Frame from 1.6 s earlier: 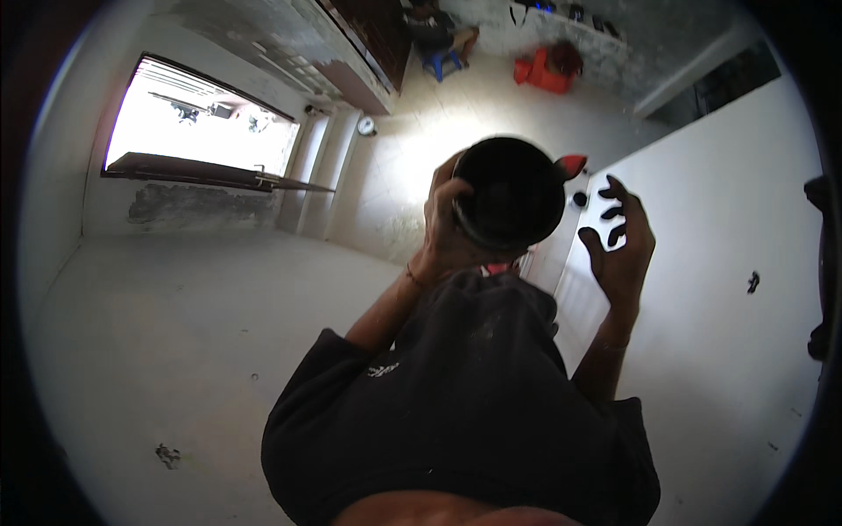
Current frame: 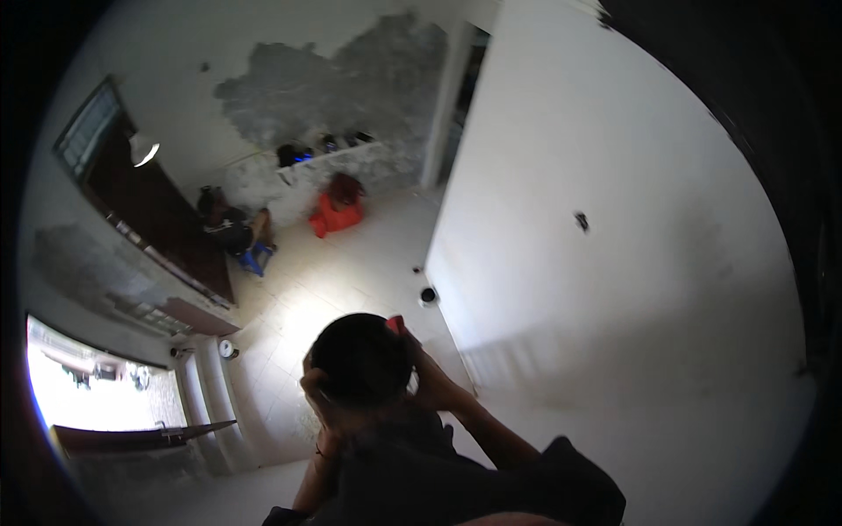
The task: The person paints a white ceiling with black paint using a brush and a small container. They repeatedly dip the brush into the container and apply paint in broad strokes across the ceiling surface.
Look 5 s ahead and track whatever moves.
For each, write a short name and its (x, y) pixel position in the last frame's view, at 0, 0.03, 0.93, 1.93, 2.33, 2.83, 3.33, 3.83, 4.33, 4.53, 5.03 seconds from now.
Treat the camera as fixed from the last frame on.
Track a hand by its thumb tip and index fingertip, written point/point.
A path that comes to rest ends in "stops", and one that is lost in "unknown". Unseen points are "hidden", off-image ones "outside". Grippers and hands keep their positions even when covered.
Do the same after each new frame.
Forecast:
small gray paint container: (360, 366) (360, 364) (319, 367) (247, 353) (235, 359) (238, 358) (242, 346) (238, 375) (245, 373) (251, 375) (257, 374)
paintbrush with red-tipped handle: (392, 329) (390, 328) (324, 322) (244, 299) (225, 301) (232, 302) (232, 299) (219, 328) (230, 326) (238, 325) (245, 323)
left hand: (388, 403)/(320, 371) (386, 403)/(318, 373) (366, 394)/(286, 392) unknown
right hand: (387, 413)/(400, 324) (395, 414)/(403, 324) (323, 350)/(316, 291) (270, 388)/(253, 322) (258, 397)/(241, 327) (255, 396)/(243, 322) (261, 381)/(244, 310) (260, 405)/(232, 340) (268, 410)/(243, 331) (273, 413)/(252, 335) (278, 414)/(258, 335)

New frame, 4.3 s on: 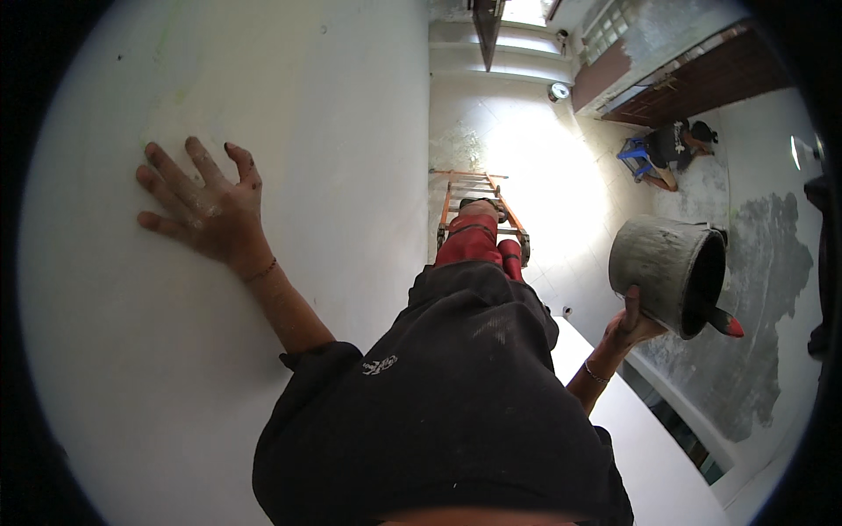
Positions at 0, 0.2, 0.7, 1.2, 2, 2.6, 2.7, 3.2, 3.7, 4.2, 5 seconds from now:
small gray paint container: (666, 275) (663, 283) (658, 284) (664, 270) (661, 220) (652, 125) (652, 107) (677, 96) (755, 99) hidden (744, 50)
paintbrush with red-tipped handle: (713, 316) (710, 328) (705, 325) (714, 310) (720, 255) (724, 155) (731, 136) (772, 152) hidden hidden hidden
left hand: (223, 151)/(195, 146) (223, 132)/(194, 126) (236, 131)/(192, 116) (223, 135)/(182, 136) (234, 144)/(187, 138) (245, 162)/(205, 134) (252, 167)/(216, 133) (260, 189)/(233, 159) (264, 185)/(241, 166) (324, 126)/(257, 93) unknown
right hand: (630, 284)/(693, 293) (625, 288)/(688, 304) (619, 287)/(681, 303) (623, 272)/(687, 285) (616, 229)/(682, 234) (605, 140)/(682, 148) (602, 123)/(683, 130) (609, 119)/(704, 113) (680, 117)/(780, 122) unknown

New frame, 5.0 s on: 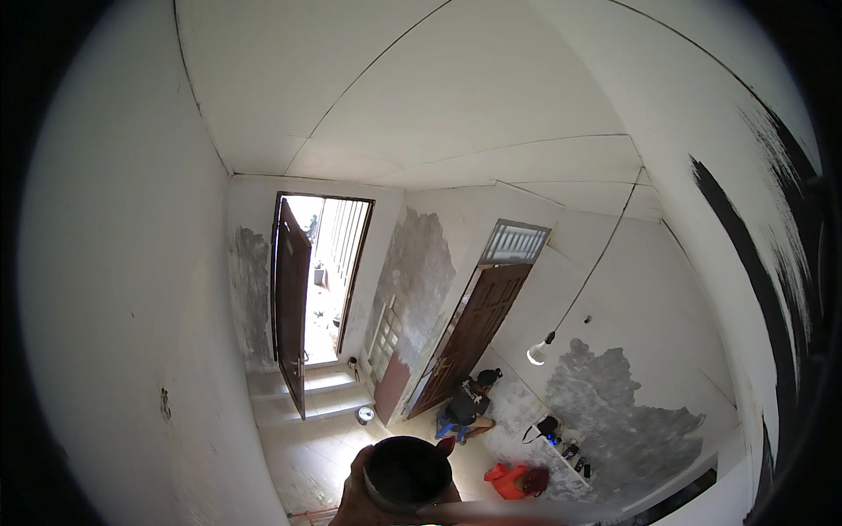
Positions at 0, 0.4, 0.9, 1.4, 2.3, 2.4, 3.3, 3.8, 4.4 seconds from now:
small gray paint container: (407, 476) (396, 477) (389, 496) (396, 498) (401, 501) (402, 500) (404, 496) (410, 492) (431, 463)
paintbrush with red-tipped handle: (442, 451) (432, 448) (427, 464) (420, 469) (438, 487) (439, 485) (440, 492) (444, 493) (458, 464)
left hand: (426, 519)/(365, 442) (418, 516)/(366, 442) (414, 525)/(356, 467) (425, 525)/(375, 487) outside/(382, 493) outside/(384, 493) outside/(383, 487) (422, 522)/(389, 482) (444, 497)/(411, 453)
right hand: (400, 517)/(424, 457) (448, 514)/(434, 457) (489, 141)/(496, 117) (440, 486)/(438, 446) (448, 489)/(450, 477) (447, 489)/(450, 477) (446, 509)/(451, 499) (459, 508)/(453, 505) (470, 483)/(471, 472)

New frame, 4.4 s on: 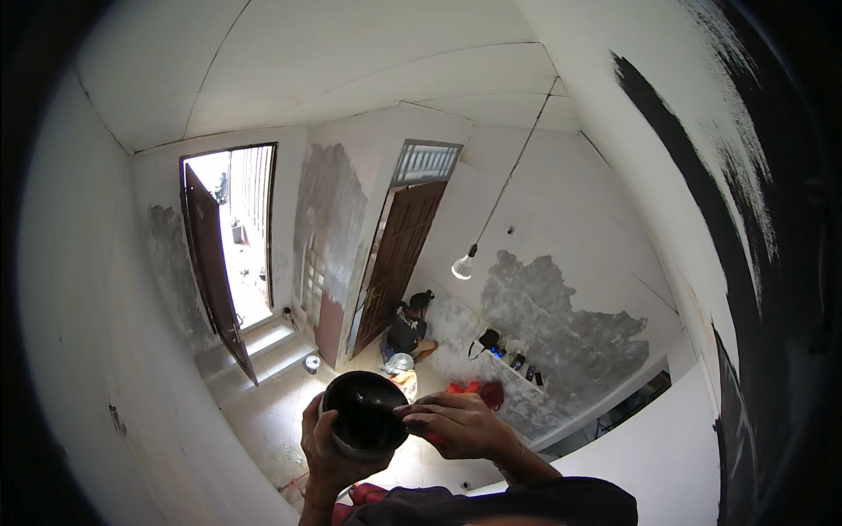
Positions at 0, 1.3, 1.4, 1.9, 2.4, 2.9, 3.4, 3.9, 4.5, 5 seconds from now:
small gray paint container: (364, 416) (338, 399) (334, 406) (303, 437) (301, 449) (304, 455) (304, 460) (304, 465) (302, 470) (303, 472)
paintbrush with red-tipped handle: (391, 413) (436, 219) (458, 127) outside outside outside outside outside stops
left hand: (390, 448)/(338, 411) (370, 433)/(303, 391) (365, 439)/(296, 400) (345, 461)/(266, 443) (346, 471)/(266, 456) (346, 477)/(268, 462) (348, 479)/(271, 469) (347, 482)/(269, 472) (347, 486)/(269, 479) (348, 488)/(270, 481)
right hand: (409, 431)/(405, 419) (463, 273)/(484, 250) (456, 192)/(488, 173) outside outside outside outside outside outside outside

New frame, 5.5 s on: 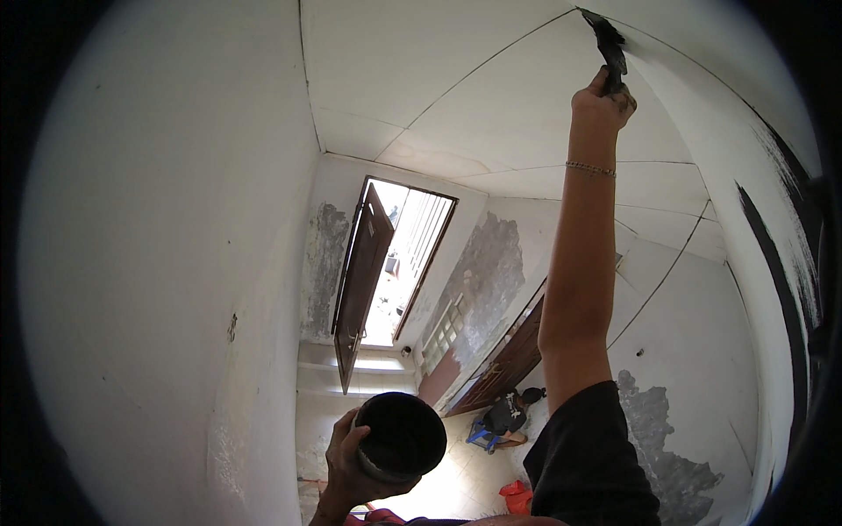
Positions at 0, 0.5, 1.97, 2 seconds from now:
paintbrush with red-tipped handle: (612, 51) (610, 47) (589, 36) (587, 35)
right hand: (626, 90)/(617, 78) (632, 85)/(622, 74) (594, 66)/(589, 58) (595, 67)/(589, 59)

